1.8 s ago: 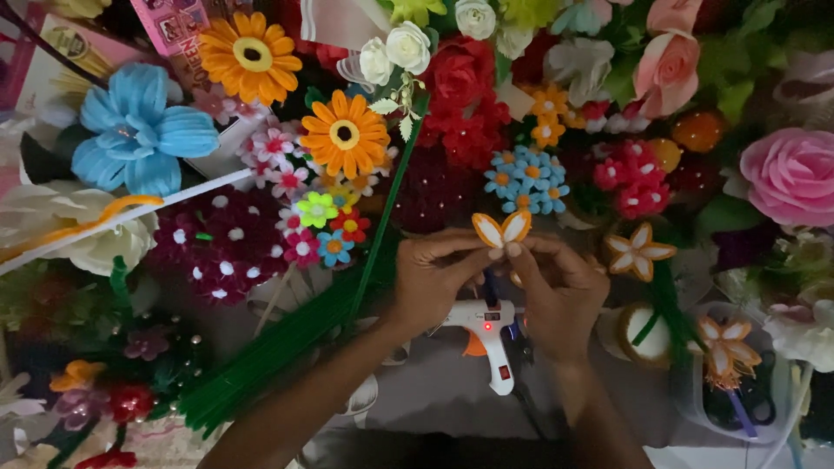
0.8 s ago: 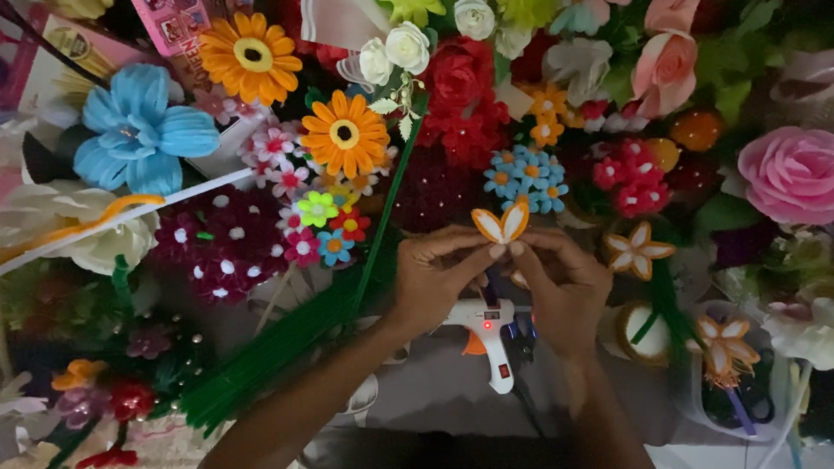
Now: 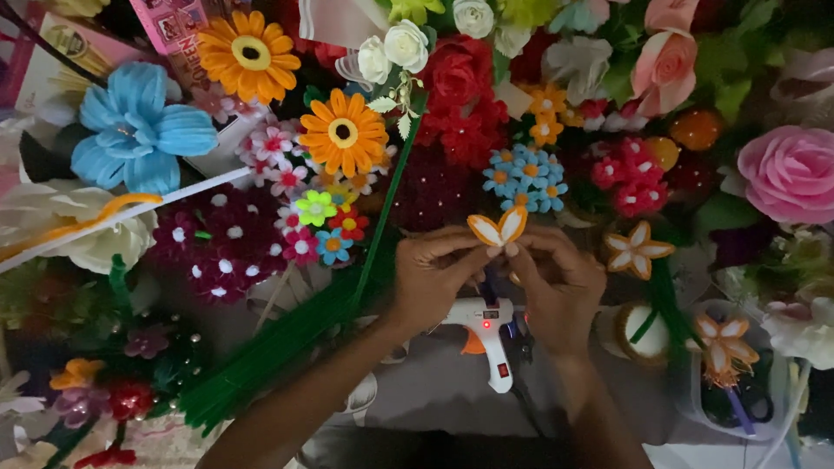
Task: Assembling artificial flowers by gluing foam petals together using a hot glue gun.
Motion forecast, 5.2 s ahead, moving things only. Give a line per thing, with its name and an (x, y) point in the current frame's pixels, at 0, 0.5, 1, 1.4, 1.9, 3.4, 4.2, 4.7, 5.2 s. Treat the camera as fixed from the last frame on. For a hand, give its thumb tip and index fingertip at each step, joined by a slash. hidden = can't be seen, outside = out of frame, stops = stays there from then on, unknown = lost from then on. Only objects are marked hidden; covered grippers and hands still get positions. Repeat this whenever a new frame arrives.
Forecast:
orange and white petal pair: (499, 229) (502, 228) (502, 228) (503, 230) (508, 236) (488, 217) (466, 203) (465, 204) (475, 211)
white hot glue gun: (483, 327) (483, 327) (483, 327) (483, 327) (483, 327) (483, 327) (480, 330) (597, 341) (576, 289)
left hand: (498, 245)/(498, 242) (504, 244)/(506, 239) (501, 241)/(502, 233) (496, 239)/(499, 232) (497, 247)/(503, 240) (477, 229)/(497, 235) (470, 230)/(472, 226) (472, 231)/(470, 229) (480, 237)/(475, 240)
right hand: (507, 243)/(508, 243) (512, 239)/(513, 236) (511, 241)/(509, 238) (532, 232)/(520, 235) (529, 231)/(520, 240) (510, 246)/(511, 243) (479, 366)/(503, 365) (561, 360)/(556, 373) (559, 294)/(546, 335)

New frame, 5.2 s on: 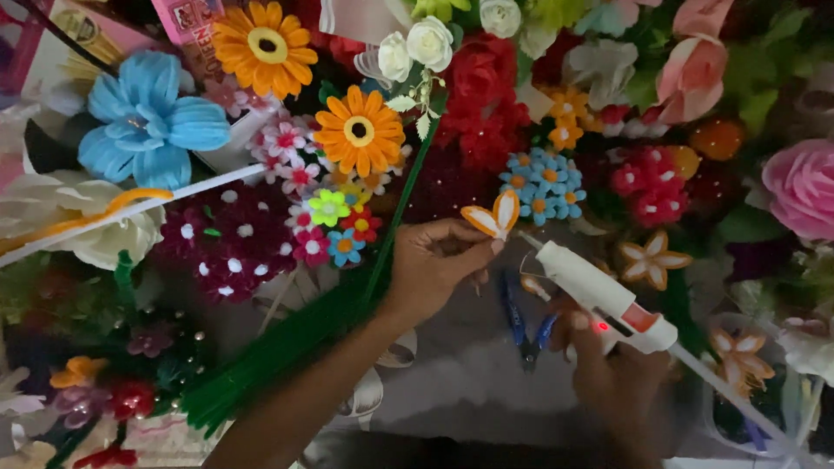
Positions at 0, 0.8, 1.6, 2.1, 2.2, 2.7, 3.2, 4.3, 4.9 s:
orange and white petal pair: (495, 219) (496, 221) (493, 212) (503, 225) (506, 226) (516, 233) (516, 236) (515, 247) (516, 248)
white hot glue gun: (602, 305) (597, 299) (495, 321) (487, 309) (491, 311) (492, 330) stops
left hand: (499, 246)/(494, 249) (501, 248)/(495, 252) (492, 239)/(489, 238) (506, 250)/(500, 244) (516, 251)/(510, 244) (510, 255)/(509, 256) (521, 257)/(519, 253) (513, 262)/(520, 266) (517, 263)/(518, 270)
right hand: (581, 308)/(565, 349) (566, 304)/(561, 334) (475, 326)/(484, 374) (468, 311)/(481, 355) (481, 312)/(496, 352) (541, 261)/(545, 261) (538, 227)/(534, 241) (533, 234)/(526, 247) (534, 236)/(529, 250)

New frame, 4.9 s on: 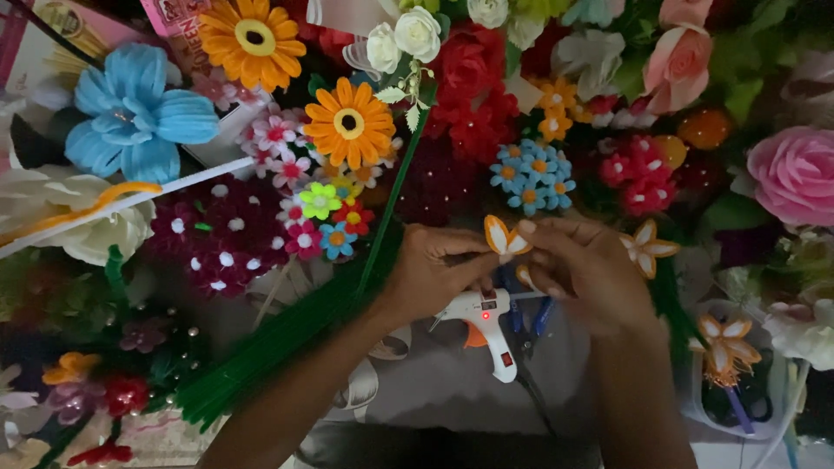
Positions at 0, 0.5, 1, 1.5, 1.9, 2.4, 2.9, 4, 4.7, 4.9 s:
orange and white petal pair: (506, 238) (521, 257) (526, 273) (512, 243) (512, 245) (507, 230) (510, 230) (508, 229) (479, 204) (462, 188)
white hot glue gun: (482, 318) (482, 318) (482, 318) (482, 318) (482, 318) (482, 318) (482, 318) (482, 318) (484, 322) (516, 332)
left hand: (507, 253)/(508, 259) (512, 272)/(515, 278) (511, 283)/(516, 291) (511, 266)/(514, 257) (512, 256)/(514, 276) (504, 254)/(506, 278) (513, 254)/(514, 241) (504, 255)/(502, 243) (481, 237)/(487, 224) (467, 219)/(474, 205)
right hand: (523, 227)/(519, 240) (533, 209)/(527, 227) (515, 240)/(513, 261) (537, 224)/(541, 257) (530, 229)/(526, 247) (526, 225)/(522, 236) (525, 219)/(518, 239) (546, 221)/(529, 239) (494, 364)/(502, 354) (523, 377)/(523, 355)

